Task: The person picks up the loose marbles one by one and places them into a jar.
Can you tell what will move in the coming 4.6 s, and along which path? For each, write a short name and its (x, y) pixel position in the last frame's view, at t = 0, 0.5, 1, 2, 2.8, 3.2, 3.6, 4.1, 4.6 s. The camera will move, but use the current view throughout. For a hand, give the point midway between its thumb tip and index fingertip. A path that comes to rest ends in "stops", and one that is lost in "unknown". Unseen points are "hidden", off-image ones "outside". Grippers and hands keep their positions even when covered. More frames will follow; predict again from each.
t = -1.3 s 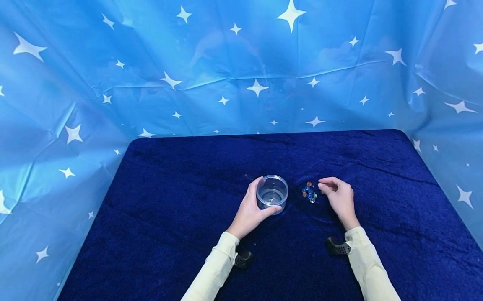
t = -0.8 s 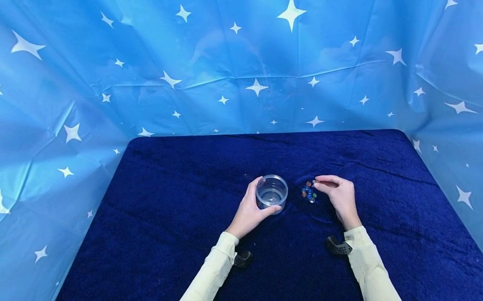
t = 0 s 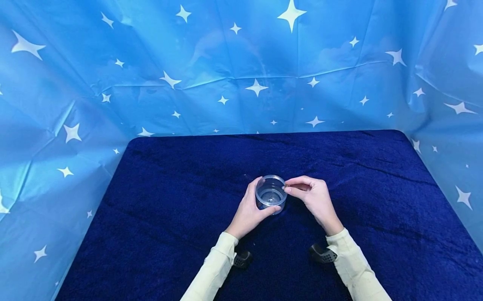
right hand: (268, 182) (265, 184) (263, 185) (263, 185) (263, 185) (265, 184) (272, 180) (285, 175) (294, 180)

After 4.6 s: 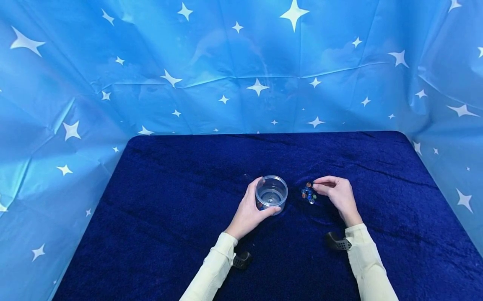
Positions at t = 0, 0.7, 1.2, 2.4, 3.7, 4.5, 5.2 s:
yellow-green glass marble: (315, 196) (314, 196) (315, 188) (286, 187) (277, 191) hidden hidden
right hand: (294, 181) (294, 191) (297, 185) (270, 183) (262, 186) (273, 179) (293, 175)

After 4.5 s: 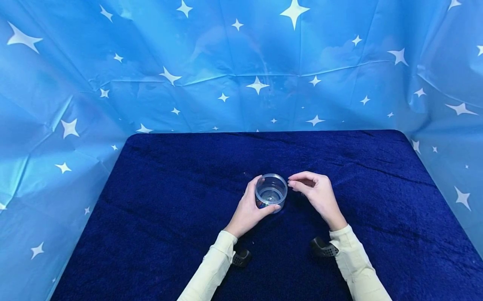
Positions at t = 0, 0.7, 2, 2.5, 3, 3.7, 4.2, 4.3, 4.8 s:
green glass marble: hidden (312, 187) (308, 185) (305, 179) (294, 178) (276, 185) stops
right hand: (272, 177) (293, 174) (291, 182) (288, 175) (278, 174) (261, 182) stops

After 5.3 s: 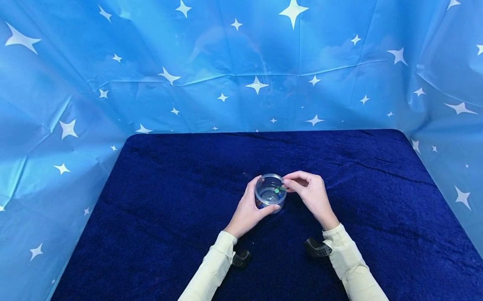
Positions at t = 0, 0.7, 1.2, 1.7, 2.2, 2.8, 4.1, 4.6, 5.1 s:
orange glass marble: (308, 183) (308, 183) (308, 183) (308, 183) (307, 182) (307, 181) (307, 181) (305, 173) (294, 174)
right hand: (267, 177) (286, 171) (296, 173) (294, 178) (288, 178) (287, 178) (288, 178) (288, 170) (278, 171)

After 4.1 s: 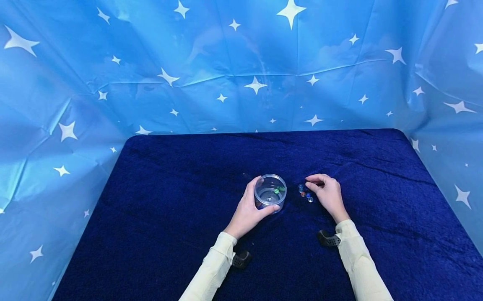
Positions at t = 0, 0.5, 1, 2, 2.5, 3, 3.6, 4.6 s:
orange glass marble: (306, 181) (305, 173) (293, 174) (275, 185) (274, 187) (273, 189) hidden hidden
right hand: (288, 178) (287, 170) (278, 171) (260, 182) (260, 183) (259, 184) (263, 180) (287, 170)

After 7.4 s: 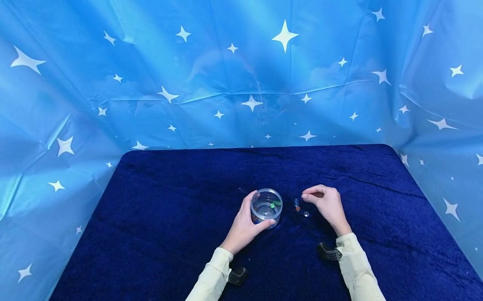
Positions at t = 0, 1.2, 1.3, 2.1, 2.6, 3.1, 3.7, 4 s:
blue glass marble: (302, 196) (286, 193) (283, 195) (275, 200) (274, 200) (269, 204) stops
right hand: (285, 191) (270, 189) (268, 190) (259, 194) (258, 195) (259, 195) (262, 194) (264, 192)

